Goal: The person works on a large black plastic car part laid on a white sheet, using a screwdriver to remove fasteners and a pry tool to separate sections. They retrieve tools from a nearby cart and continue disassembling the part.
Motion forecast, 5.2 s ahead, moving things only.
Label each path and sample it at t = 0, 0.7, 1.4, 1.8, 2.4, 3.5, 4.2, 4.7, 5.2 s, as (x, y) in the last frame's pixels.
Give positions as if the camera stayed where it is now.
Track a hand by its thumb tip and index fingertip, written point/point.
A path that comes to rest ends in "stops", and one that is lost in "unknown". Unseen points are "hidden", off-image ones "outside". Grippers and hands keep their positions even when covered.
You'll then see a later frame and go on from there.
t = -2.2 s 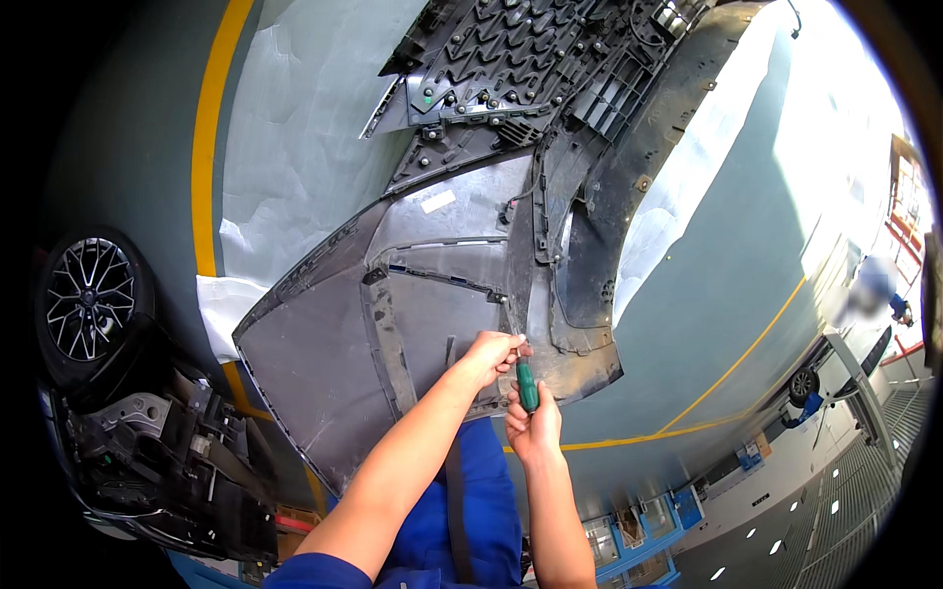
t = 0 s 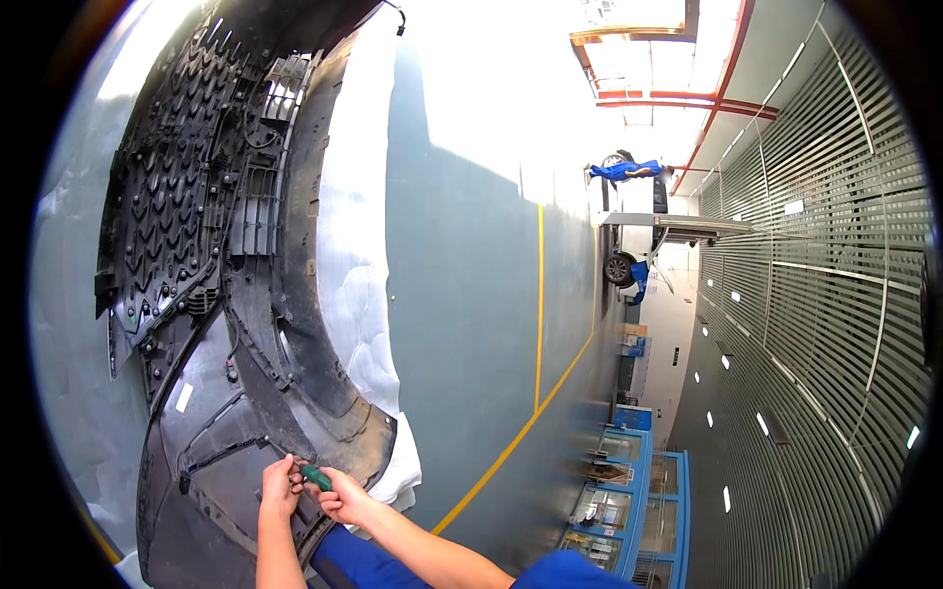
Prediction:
green-handled screwdriver: (311, 474) (295, 474) (300, 473) (303, 475) (290, 500) (229, 520) (226, 524) (215, 532) (204, 523)
left hand: (288, 455)/(296, 461) (262, 476)/(265, 469) (252, 473)/(252, 470) (239, 466)/(242, 466) (222, 468)/(230, 468) (199, 494)/(208, 492) (204, 502)/(208, 496) (209, 508)/(218, 522) (200, 508)/(210, 526)
right hand: (311, 472)/(316, 484) (304, 466)/(309, 477) (303, 463)/(299, 467) (314, 484)/(310, 478) (311, 510)/(306, 499) (245, 534)/(241, 515) (222, 536)/(226, 525) (219, 552)/(222, 534) (210, 550)/(210, 529)

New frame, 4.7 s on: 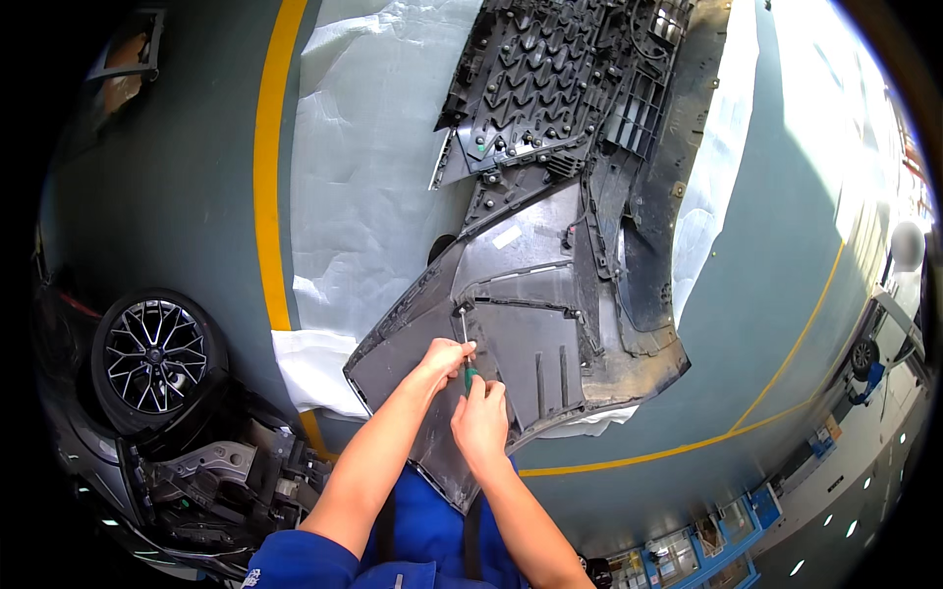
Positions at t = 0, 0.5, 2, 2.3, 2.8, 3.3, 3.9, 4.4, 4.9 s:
black plastic car bumper: (563, 199) (563, 199) (565, 181) (567, 181) (562, 182) (558, 182) (554, 182) (546, 179) (546, 178)
left hand: (472, 341)/(471, 357) (465, 337)/(462, 357) (385, 383)/(380, 395) stops
right hand: (467, 387)/(484, 373) (458, 380)/(476, 363) (470, 375)/(494, 369) (485, 374)/(490, 375) (488, 369)/(500, 372) (501, 374)/(500, 378) (483, 360)/(503, 364) (478, 364)/(481, 371) (479, 356)/(492, 364)

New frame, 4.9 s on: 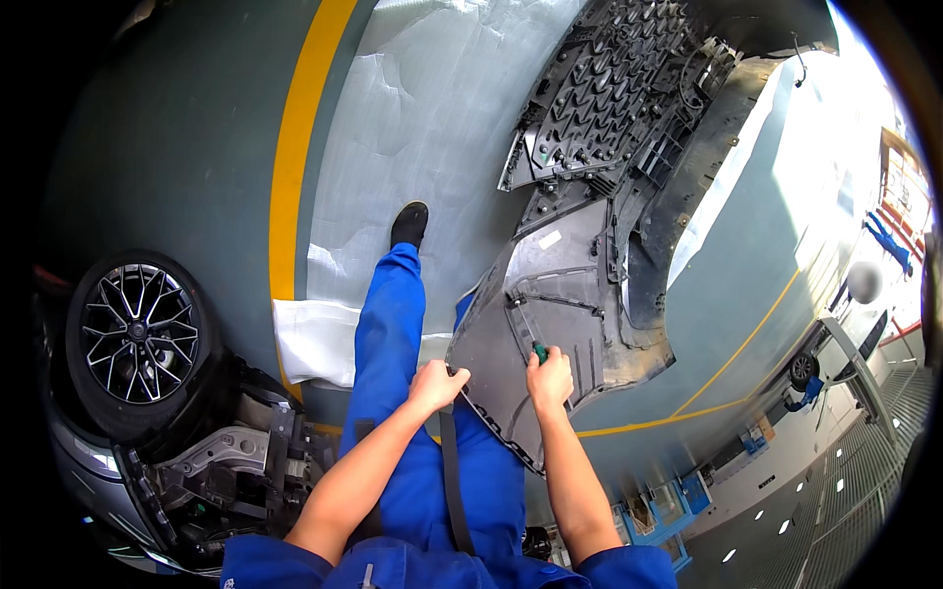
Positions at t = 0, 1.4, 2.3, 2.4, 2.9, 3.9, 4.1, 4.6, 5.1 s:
green-handled screwdriver: (535, 342) (527, 339) (606, 465) (603, 463) (598, 458) stops
black plastic car bumper: (601, 203) (621, 227) (675, 312) (675, 312) (675, 312) (651, 300) (648, 295) (642, 286) (635, 277)
left hand: (461, 372)/(446, 385) (443, 353)/(425, 361) (624, 410)/(621, 408) (622, 406)/(618, 403) (612, 401)/(603, 404) stops
right hand: (540, 347)/(547, 354) (520, 346)/(517, 346) (600, 482)/(607, 468) (599, 480)/(604, 466) (595, 475)/(599, 462) (591, 477)/(592, 464) (591, 476)/(593, 463) (593, 474)/(592, 461) (599, 473)/(593, 460)

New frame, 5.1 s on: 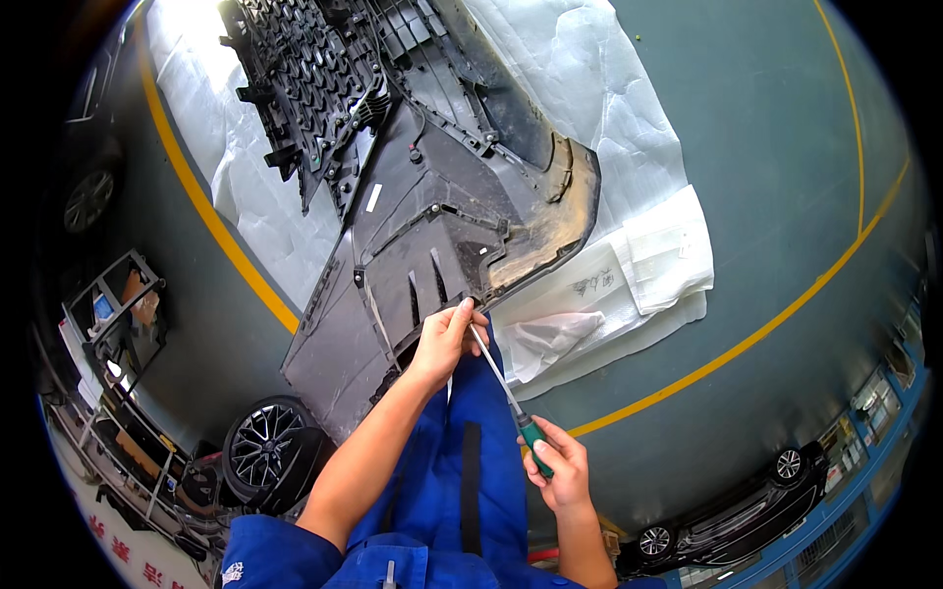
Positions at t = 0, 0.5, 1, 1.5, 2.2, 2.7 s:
green-handled screwdriver: (520, 412) (537, 407) (528, 408) (529, 412) (528, 376) (521, 356)
left hand: (470, 302)/(485, 324) (476, 307)/(493, 319) (471, 306)/(485, 320) (473, 312)/(486, 327) (490, 306)/(497, 312) (492, 314)/(492, 303)
right hand: (536, 444)/(532, 421) (551, 446)/(558, 419) (548, 444)/(551, 419) (552, 445)/(549, 422) (543, 417)/(548, 398) (535, 392)/(542, 373)

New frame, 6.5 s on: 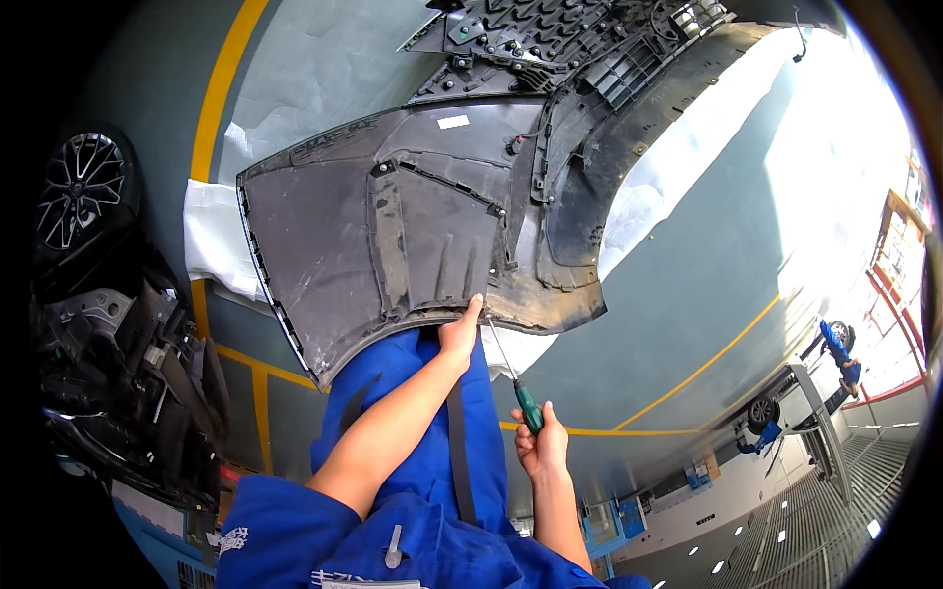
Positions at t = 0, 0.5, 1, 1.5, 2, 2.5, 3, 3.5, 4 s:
black plastic car bumper: (501, 147) (496, 142) (499, 138) (519, 116) (530, 112) (524, 116) (524, 118) (521, 123) (529, 123)
left hand: (477, 297)/(470, 326) (480, 297)/(472, 310) (482, 296)/(478, 315) (481, 298)/(476, 326) (483, 296)/(480, 321) (484, 296)/(482, 319) (482, 296)/(470, 302) (479, 298)/(471, 308) (479, 308)/(472, 321)
right hand: (541, 405)/(541, 400) (532, 406)/(545, 391) (534, 405)/(528, 401) (524, 394)/(522, 394) (533, 388)/(537, 381) (515, 388)/(523, 379) (538, 385)/(525, 389) (519, 384)/(514, 386) (530, 390)/(522, 391)

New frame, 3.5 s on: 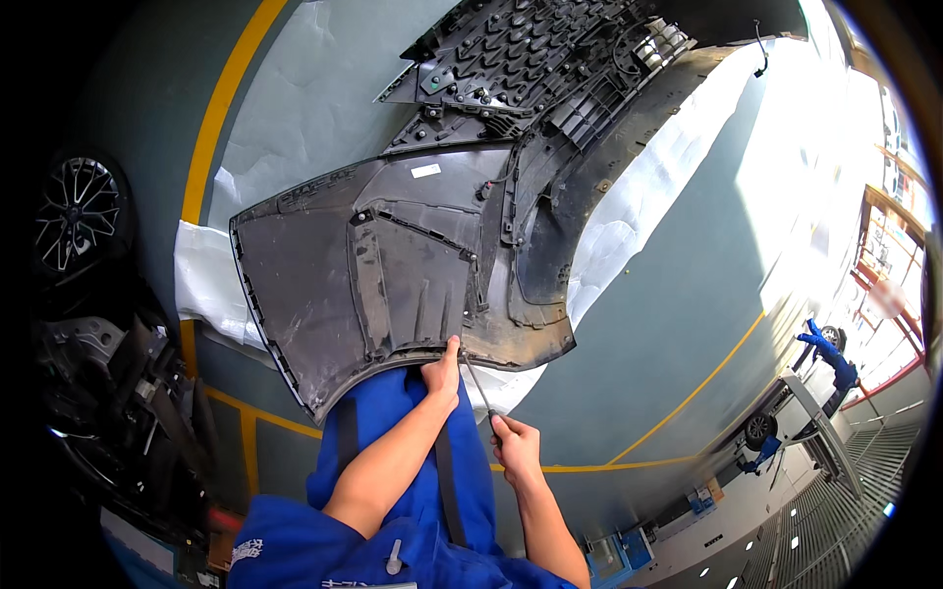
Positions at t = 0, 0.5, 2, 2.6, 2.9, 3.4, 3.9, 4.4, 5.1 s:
green-handled screwdriver: (491, 412) (497, 411) (440, 455) (441, 448) (436, 444) (427, 435) (410, 438) (419, 437) (430, 440)
black plastic car bumper: (489, 169) (496, 169) (486, 181) (486, 181) (486, 181) (486, 181) (486, 181) (517, 159) (528, 147)
left hand: (456, 339)/(449, 349) (456, 348)/(450, 360) (380, 375)/(387, 379) (370, 368)/(384, 370) (365, 369)/(373, 372) (372, 377)/(365, 361) (361, 390)/(364, 378) (293, 385)/(297, 393) (324, 339)/(305, 348)
right hand: (496, 417)/(492, 419) (507, 422)/(500, 423) (453, 475)/(456, 455) (456, 471)/(457, 450) (450, 465)/(452, 446) (439, 455)/(441, 438) (416, 465)/(425, 439) (439, 454)/(446, 443) (434, 444)/(455, 435)

